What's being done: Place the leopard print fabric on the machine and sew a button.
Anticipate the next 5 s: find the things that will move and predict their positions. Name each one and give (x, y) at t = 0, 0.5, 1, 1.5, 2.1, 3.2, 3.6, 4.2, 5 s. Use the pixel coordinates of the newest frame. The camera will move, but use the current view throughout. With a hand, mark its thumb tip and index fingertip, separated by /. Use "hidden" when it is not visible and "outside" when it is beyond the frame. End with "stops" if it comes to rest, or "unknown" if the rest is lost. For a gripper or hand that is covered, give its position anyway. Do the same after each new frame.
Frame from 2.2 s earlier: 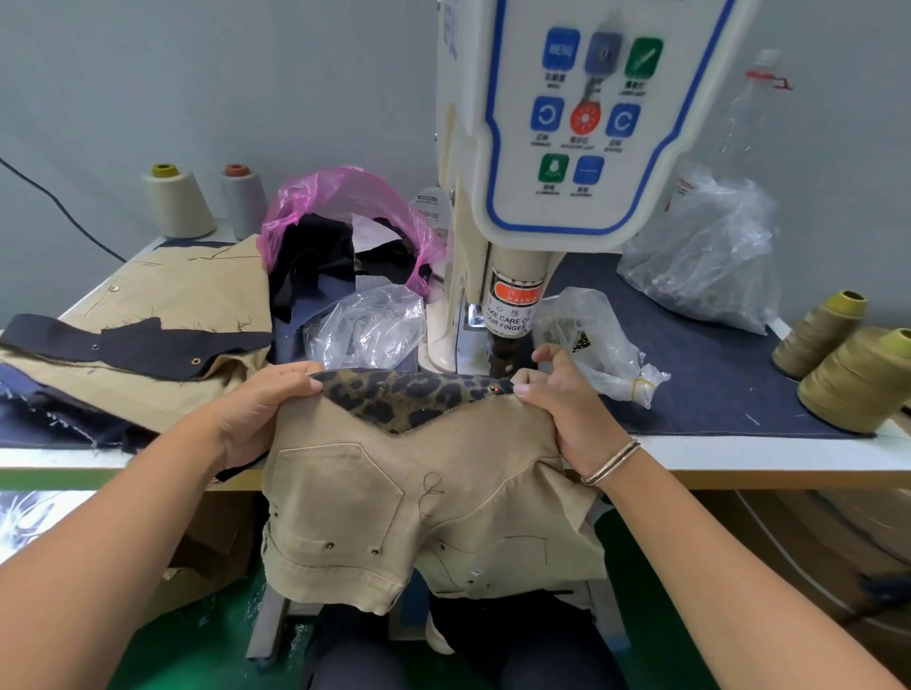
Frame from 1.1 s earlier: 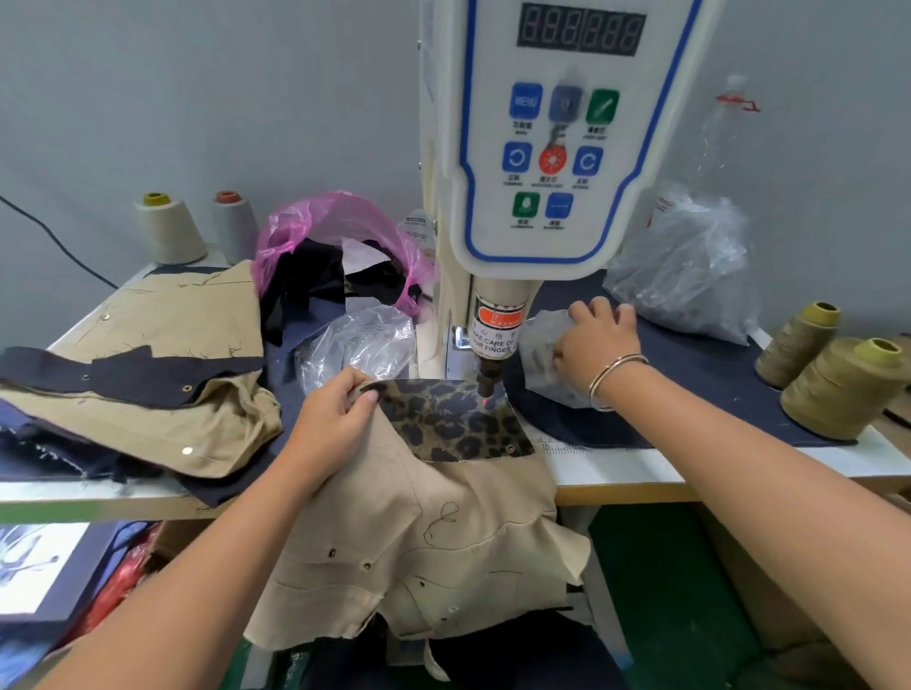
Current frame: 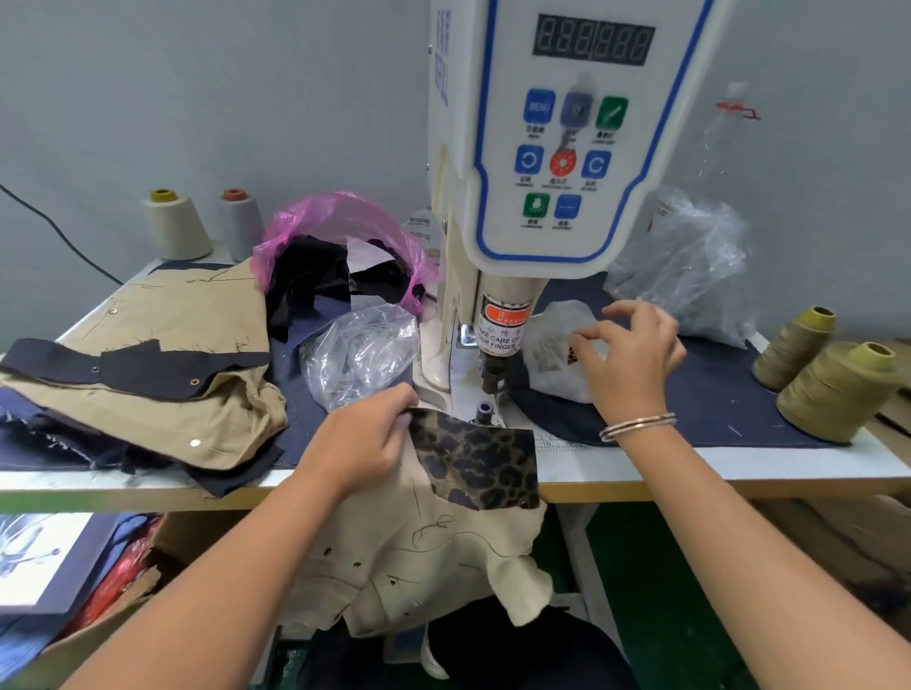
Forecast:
khaki shorts with leopard print panels: (427, 519) (428, 524) (424, 524) (394, 541) (390, 531) (387, 538) (387, 537) (399, 534) (423, 524)
small metal button cap: (574, 346) (501, 388) (500, 386) hidden hidden hidden hidden hidden hidden
small metal button back: hidden hidden hidden hidden hidden hidden hidden (398, 410) (484, 405)
left hand: (406, 417)/(411, 411) (403, 413)/(404, 412) (403, 414)/(405, 415) (402, 418)/(407, 416) (385, 421)/(393, 418) (391, 418)/(389, 405) (391, 418)/(388, 406) (397, 416)/(400, 420) (396, 408)/(398, 412)
right hand: (574, 340)/(576, 348) (488, 389)/(488, 400) (497, 391)/(478, 395) (408, 432)/(392, 402) (347, 368)/(330, 363) (341, 353)/(333, 345) (351, 354)/(339, 347) (399, 419)/(400, 427) (484, 402)/(482, 397)

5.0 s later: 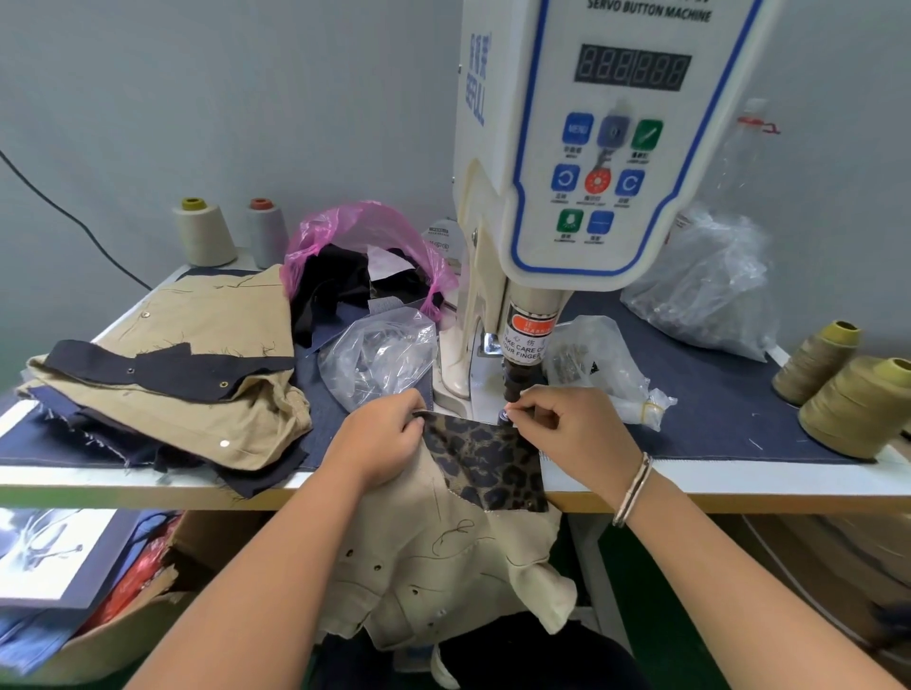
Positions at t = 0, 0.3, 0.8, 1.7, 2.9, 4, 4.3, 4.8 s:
khaki shorts with leopard print panels: (441, 529) (442, 527) (426, 533) (467, 533) (514, 521) (521, 510) stops
left hand: (416, 413)/(419, 418) (416, 413)/(420, 418) (445, 436)/(434, 440) (453, 418)/(476, 417) (469, 423)/(474, 430) (489, 405)/(488, 395) (491, 409)/(485, 418) (485, 407)/(478, 430)
right hand: (505, 410)/(503, 405) (512, 414)/(505, 401) (518, 469)/(530, 477) (567, 461)/(560, 471) (590, 433)/(573, 401) (606, 409)/(606, 380) stops

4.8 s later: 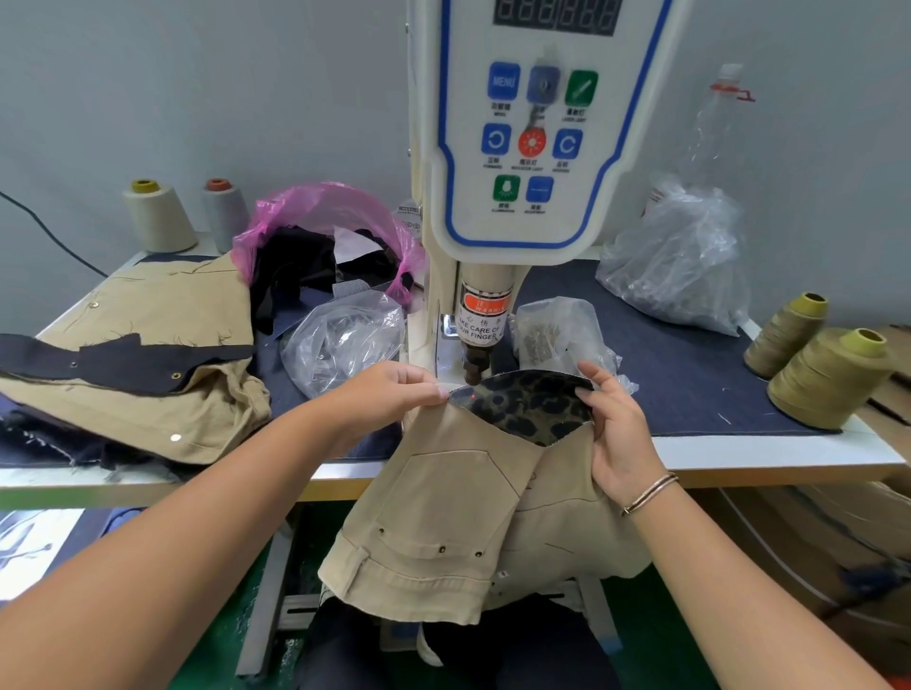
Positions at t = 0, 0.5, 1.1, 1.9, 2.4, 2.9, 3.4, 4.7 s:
khaki shorts with leopard print panels: (484, 498) (483, 496) (463, 507) (361, 508) (352, 512) (354, 513) stops
left hand: (448, 391)/(440, 415) (450, 396)/(438, 414) (442, 413)/(431, 432) (319, 372)/(344, 377) (306, 373)/(319, 375) (307, 374)/(317, 378) (311, 375)/(312, 385) (315, 376)/(316, 386)
right hand: (576, 389)/(572, 362) (573, 388)/(567, 363) (549, 415)/(539, 390) (557, 342)/(560, 348) (557, 347)/(553, 343) (554, 342)/(561, 344) (555, 355)/(561, 363) (569, 335)/(576, 349)

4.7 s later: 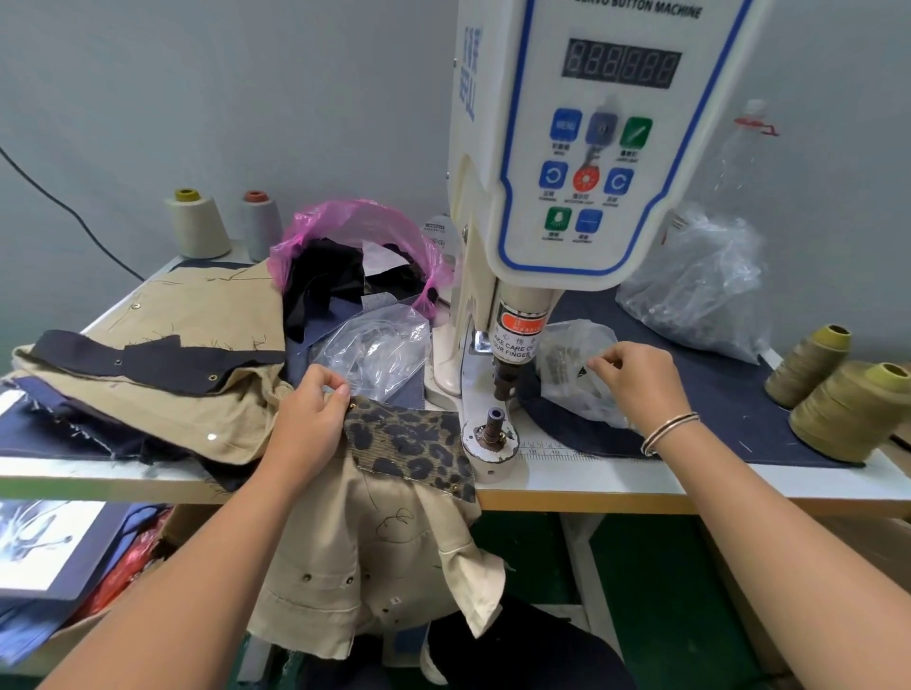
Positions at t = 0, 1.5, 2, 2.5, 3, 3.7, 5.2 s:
small metal button cap: (588, 366) (511, 395) hidden hidden hidden hidden hidden
right hand: (593, 356)/(599, 370) (499, 393)/(492, 404) (515, 412)/(503, 401) (366, 350)/(359, 366) (362, 354)/(354, 357) (454, 425)/(452, 437) (357, 290)/(346, 280)

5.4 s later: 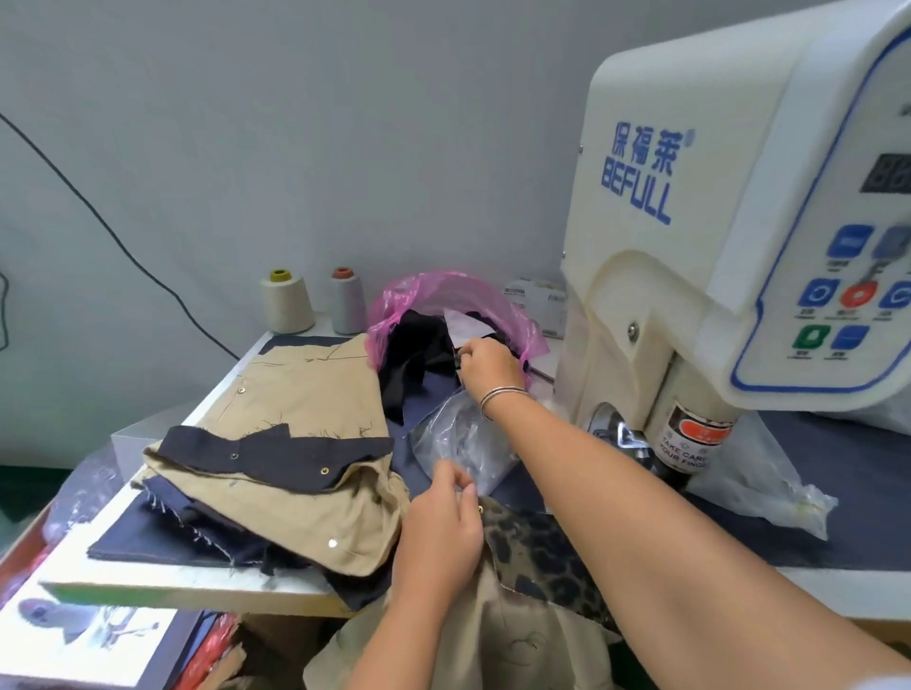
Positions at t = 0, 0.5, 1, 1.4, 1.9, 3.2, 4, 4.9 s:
khaki shorts with leopard print panels: (505, 619) (492, 613) (497, 618) (493, 640) (503, 663) (504, 650) (541, 661) (364, 599)
left hand: (470, 483)/(472, 489) (470, 481)/(472, 490) (470, 481)/(471, 488) (468, 480)/(472, 488) (462, 487)/(481, 482) (464, 479)/(482, 479) (409, 427)/(431, 433) (509, 563)/(502, 491)
right hand: (474, 361)/(460, 370) (468, 360)/(467, 362) (468, 315)/(465, 329) (507, 314)/(479, 314) (488, 565)/(477, 565) outside outside/(740, 673) (597, 587)/(590, 584)

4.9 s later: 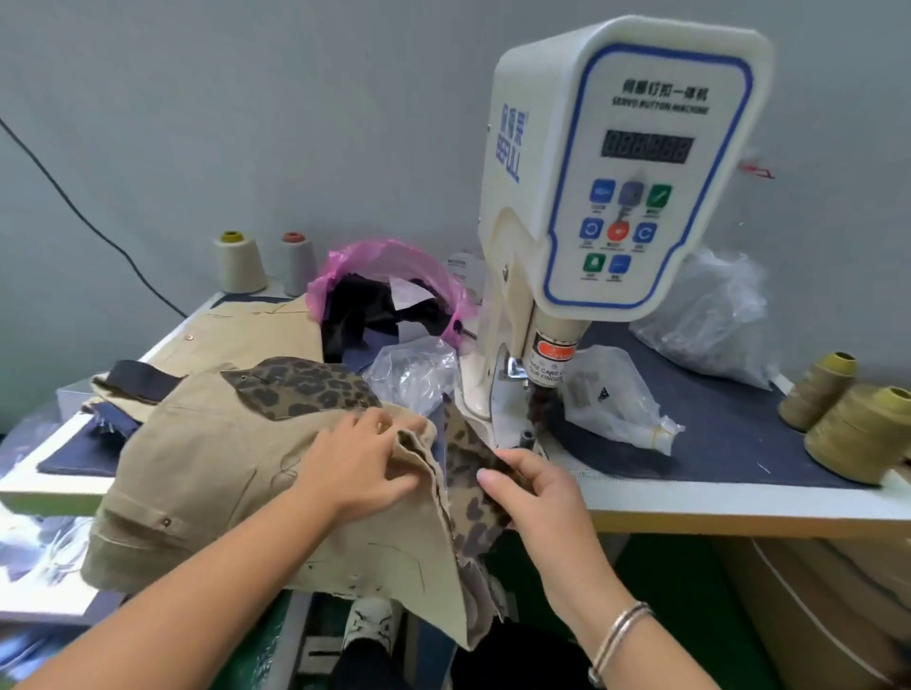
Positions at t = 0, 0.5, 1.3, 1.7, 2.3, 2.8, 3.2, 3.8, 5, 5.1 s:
khaki shorts with leopard print panels: (292, 491) (346, 491) (321, 508) (324, 512) (355, 511) (377, 502) (414, 525) (454, 514) stops
white fabric scrap: hidden (446, 398) (393, 469) (431, 432) hidden hidden hidden hidden hidden hidden
left hand: (422, 475)/(424, 423) (366, 339)/(349, 361) (369, 420)/(421, 404) (405, 431)/(406, 422) (440, 440)/(431, 452) (469, 429)/(441, 437) (492, 430)/(463, 435) (491, 422)/(469, 432) (459, 408)/(451, 418) (460, 409)/(451, 418)
right hand: (476, 473)/(467, 467) (448, 435)/(454, 440) (421, 456)/(409, 456) (423, 453)/(423, 427) (456, 468)/(464, 420) (501, 519)/(498, 543) (545, 468)/(530, 486) (559, 423)/(547, 438) (544, 439)/(558, 425) (545, 438)/(560, 427)

